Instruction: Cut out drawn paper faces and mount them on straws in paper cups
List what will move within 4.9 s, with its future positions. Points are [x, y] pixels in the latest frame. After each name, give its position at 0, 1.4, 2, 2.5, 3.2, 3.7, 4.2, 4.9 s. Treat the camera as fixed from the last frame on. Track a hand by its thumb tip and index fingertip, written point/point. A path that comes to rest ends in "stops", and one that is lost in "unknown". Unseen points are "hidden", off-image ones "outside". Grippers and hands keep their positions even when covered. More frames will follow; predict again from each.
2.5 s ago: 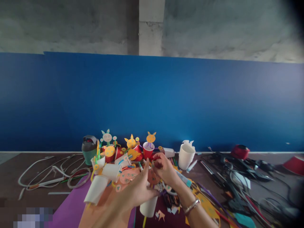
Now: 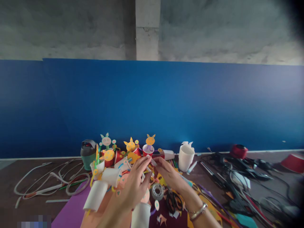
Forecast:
left hand: [149, 172]/[152, 158] [148, 167]/[150, 169] [147, 166]/[149, 168] [155, 222]/[164, 223] outside/[164, 221] [159, 227]/[163, 219] outside/[159, 215] [161, 227]/[164, 217]
right hand: [155, 165]/[152, 164] [152, 168]/[150, 170] [154, 165]/[153, 170] [163, 169]/[162, 173] [165, 192]/[154, 178] [151, 189]/[146, 188] [155, 186]/[149, 186] [169, 196]/[158, 180]

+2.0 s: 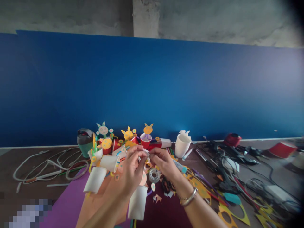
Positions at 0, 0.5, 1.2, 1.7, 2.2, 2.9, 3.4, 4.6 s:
small clear tape roll: [154, 175] [154, 175] hidden hidden hidden hidden hidden [157, 169]
left hand: [144, 154]/[146, 156] [151, 203]/[160, 203] [155, 210]/[160, 200] [155, 205]/[158, 199] [156, 208]/[155, 195] [156, 205]/[159, 197] [156, 204]/[159, 198] [155, 207]/[163, 207]
right hand: [151, 153]/[150, 157] [160, 156]/[159, 159] [161, 176]/[151, 164] [147, 174]/[143, 173] [152, 171]/[146, 171] [164, 180]/[154, 166] [146, 170]/[141, 168] [169, 176]/[160, 170]

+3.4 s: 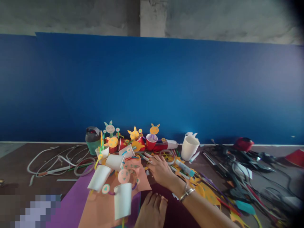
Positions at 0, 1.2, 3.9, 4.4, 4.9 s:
small clear tape roll: hidden [164, 171] [154, 165] stops
left hand: [163, 206]/[166, 200] [162, 209]/[170, 210] unknown
right hand: [152, 170]/[147, 168] [176, 178]/[167, 172] [158, 137]/[156, 137] [164, 146]/[163, 140] unknown

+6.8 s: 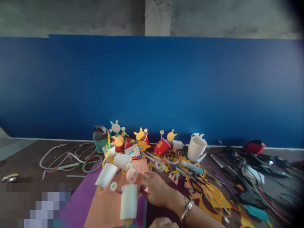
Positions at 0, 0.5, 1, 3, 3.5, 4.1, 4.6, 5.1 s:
white cup puppet with peach paper face: [129, 200] [137, 161] [139, 171] stops
small clear tape roll: [159, 165] [159, 166] [158, 166] hidden [180, 155] stops
right hand: [144, 193]/[142, 189] [149, 166]/[148, 166] [164, 165]/[158, 163] unknown

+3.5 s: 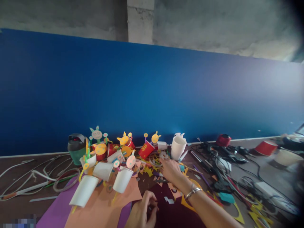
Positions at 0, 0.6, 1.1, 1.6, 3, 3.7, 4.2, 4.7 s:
black-handled scissors: [177, 179] [177, 179] [177, 179] hidden [179, 176] [162, 187] stops
left hand: [154, 209]/[156, 204] [154, 217]/[160, 210] [153, 217]/[160, 211] [165, 225]/[163, 205] [160, 215]/[167, 215] [160, 214]/[165, 215] [157, 212]/[163, 219] [157, 216]/[165, 218]
right hand: [162, 167]/[160, 165] [152, 177]/[146, 176] [147, 171]/[144, 169] [166, 177]/[163, 174] [181, 170]/[178, 170] [179, 168]/[173, 167] [179, 168]/[172, 169] [180, 172]/[176, 174]

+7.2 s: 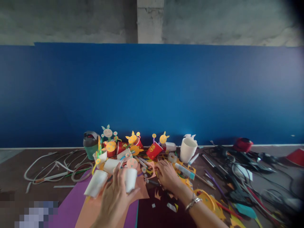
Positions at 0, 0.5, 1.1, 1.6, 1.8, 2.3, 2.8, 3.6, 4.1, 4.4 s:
black-handled scissors: hidden [169, 188] [174, 180] [181, 164] [181, 159] [174, 165] [173, 162] [173, 162] [173, 162] hidden
small peach paper ear: [131, 156] [137, 156] stops
left hand: [134, 183]/[125, 168] [151, 198]/[157, 196] [142, 201]/[155, 191] [153, 205]/[163, 195] [168, 215]/[171, 195] [146, 199]/[154, 191] [137, 190]/[144, 185] [153, 175]/[150, 173] [158, 179]/[152, 174] [149, 172]/[138, 161]
right hand: [159, 169]/[156, 170] [173, 191]/[168, 186] [181, 187]/[175, 180] [179, 169]/[182, 169] [176, 162]/[179, 165] [175, 166]/[174, 167] [149, 185]/[146, 185] [160, 173]/[156, 176] [154, 170]/[150, 171] [157, 167]/[155, 167]

